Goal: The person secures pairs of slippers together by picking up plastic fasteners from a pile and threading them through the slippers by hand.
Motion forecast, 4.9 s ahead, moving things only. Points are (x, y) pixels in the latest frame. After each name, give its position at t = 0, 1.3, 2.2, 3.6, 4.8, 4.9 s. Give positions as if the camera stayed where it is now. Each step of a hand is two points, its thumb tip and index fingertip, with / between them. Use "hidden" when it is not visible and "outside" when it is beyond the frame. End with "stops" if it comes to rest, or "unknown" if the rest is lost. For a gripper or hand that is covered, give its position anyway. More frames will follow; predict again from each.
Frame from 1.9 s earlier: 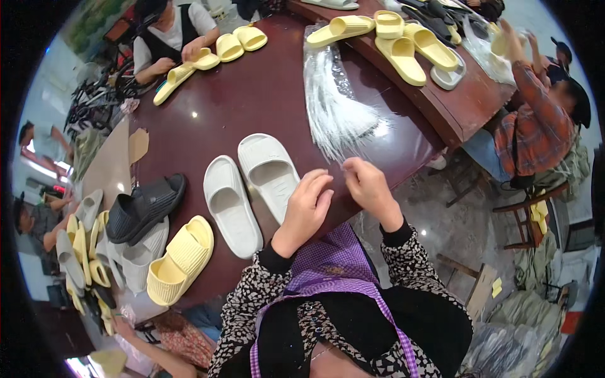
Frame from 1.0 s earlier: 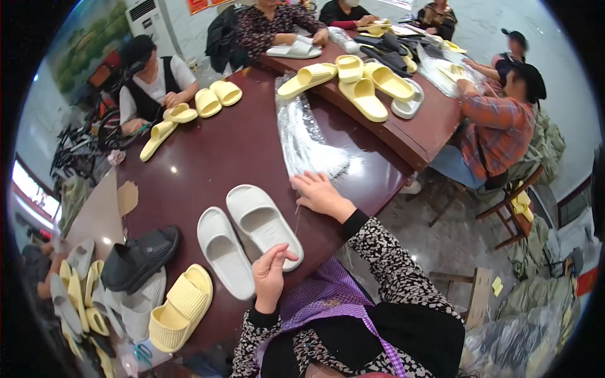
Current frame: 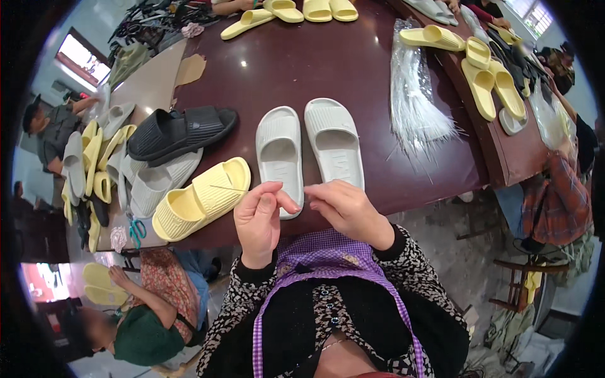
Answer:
thin clear plastic fastener: (276, 195) (340, 214) (341, 213) (315, 147) (276, 96) (278, 92)
left hand: (265, 197)/(279, 182) (327, 223)/(322, 219) (327, 219)/(319, 221) (296, 150)/(293, 148) (288, 147)/(287, 147) (288, 147)/(287, 147)
right hand: (316, 205)/(310, 191) (364, 181)/(358, 173) (371, 188)/(371, 173) (335, 94)/(337, 93) (282, 102)/(279, 102) (285, 98)/(282, 98)

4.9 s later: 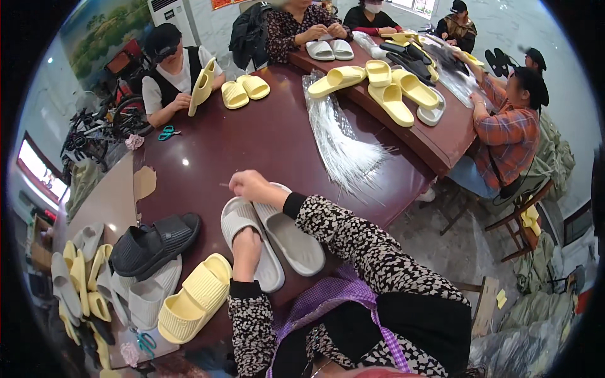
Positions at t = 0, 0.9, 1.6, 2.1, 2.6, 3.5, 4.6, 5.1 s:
thin clear plastic fastener: (227, 186) hidden (248, 189) (248, 198) (249, 199) (242, 201) (249, 203) (252, 202)
left hand: (253, 231)/(252, 231) (244, 204)/(246, 203) (243, 200)/(245, 198) (242, 200)/(244, 198) (243, 200)/(245, 199) (237, 205)/(239, 204) (244, 205)/(245, 204) (248, 203)/(249, 204)
right hand: (235, 189)/(232, 190) (249, 199)/(249, 196) (257, 190)/(253, 187) (256, 199)/(255, 198) (257, 200)/(255, 199) (252, 204)/(255, 205) (256, 202)/(256, 204) (258, 200)/(258, 202)

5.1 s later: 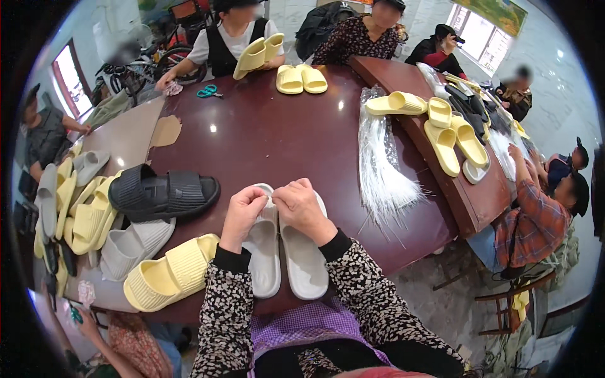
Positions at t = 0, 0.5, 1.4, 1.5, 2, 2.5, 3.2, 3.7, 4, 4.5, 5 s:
thin clear plastic fastener: (270, 197) (272, 196) (257, 191) (261, 189) (260, 191) (258, 191) (265, 193) (266, 186) hidden hidden hidden
left hand: (266, 197)/(266, 198) (266, 196)/(267, 197) (255, 192)/(257, 195) (254, 190)/(256, 192) (257, 187)/(261, 189) (257, 191)/(261, 193) (258, 187)/(260, 184) (252, 189)/(256, 186) (245, 185)/(249, 156) outside/(121, 154) outside/(50, 98)
right hand: (277, 197)/(277, 199) (278, 197)/(278, 199) (273, 195)/(272, 191) (274, 195)/(273, 192) (271, 196)/(271, 194) (269, 196)/(271, 194) (275, 195)/(276, 192) (280, 195)/(278, 186) (277, 188)/(276, 182) (314, 189)/(312, 188) (393, 249)/(390, 250)

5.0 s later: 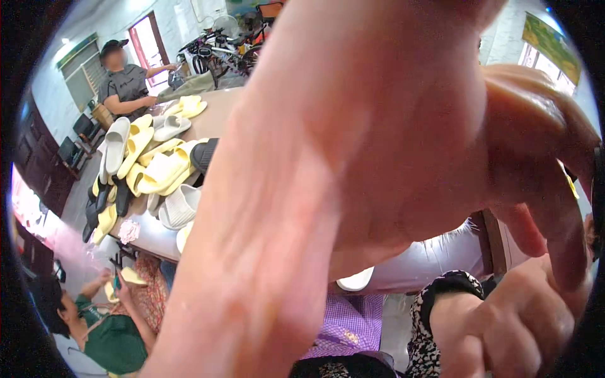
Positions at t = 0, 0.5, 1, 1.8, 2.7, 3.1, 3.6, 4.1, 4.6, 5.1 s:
light gray slipper: (327, 235) (327, 235) (327, 235) (327, 235) (340, 217) stops
light gray slipper: (354, 280) (354, 280) (361, 235) (370, 205) (372, 203) (369, 206) stops
nested pair of yellow slippers: (229, 238) (229, 238) (229, 238) (229, 238) (229, 238) (229, 238) (235, 239) (249, 231) (260, 226) (257, 243)
left hand: (227, 269)/outside (125, 246)/(147, 20) (158, 217)/(155, 60) (303, 249)/(298, 235) (321, 217)/(320, 209) (314, 222)/(311, 211) (213, 238)/(203, 224) (218, 243)/(205, 235) (227, 239)/(215, 229) (194, 217)/(176, 206)
right hand: (448, 268)/(445, 269) (508, 321)/(504, 322) (363, 244)/(364, 239) (353, 211)/(353, 198) (355, 210)/(355, 189) (357, 208)/(356, 187) stops

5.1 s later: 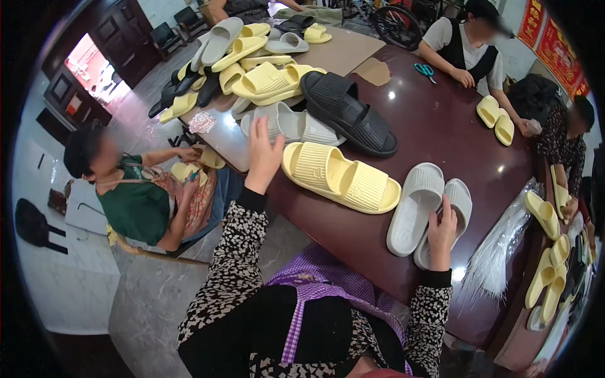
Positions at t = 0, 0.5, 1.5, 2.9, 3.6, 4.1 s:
light gray slipper: (415, 209) (416, 240) (419, 239) (440, 257) (479, 264) hidden
light gray slipper: (446, 222) (467, 304) (460, 283) (489, 299) (515, 262) hidden
left hand: (280, 134)/(266, 116) (304, 98)/(296, 78) (278, 95)/(272, 81) (401, 222)/(412, 216) (384, 189)/(392, 183) (380, 188)/(387, 181)
right hand: (434, 213)/(445, 195) (426, 233)/(438, 217) (430, 230)/(443, 212) (429, 225)/(445, 213) (492, 247)/(496, 231) (536, 240)/(547, 233)

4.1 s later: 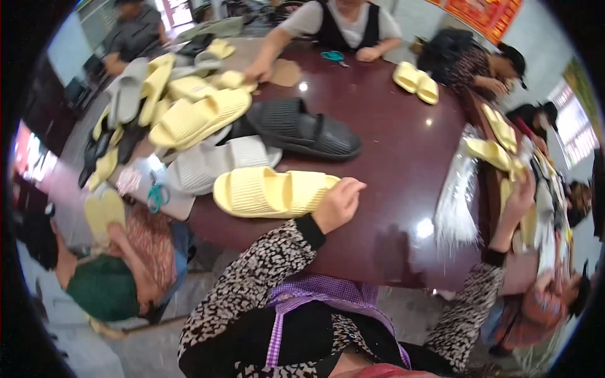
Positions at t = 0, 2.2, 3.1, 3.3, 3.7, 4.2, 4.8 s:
left hand: (354, 192)/(360, 182) (323, 169)/(321, 154) (337, 222)/(337, 190) (421, 376)/(430, 367) outside outside unknown
right hand: (516, 178)/(523, 168) (357, 188)/(356, 177) stops

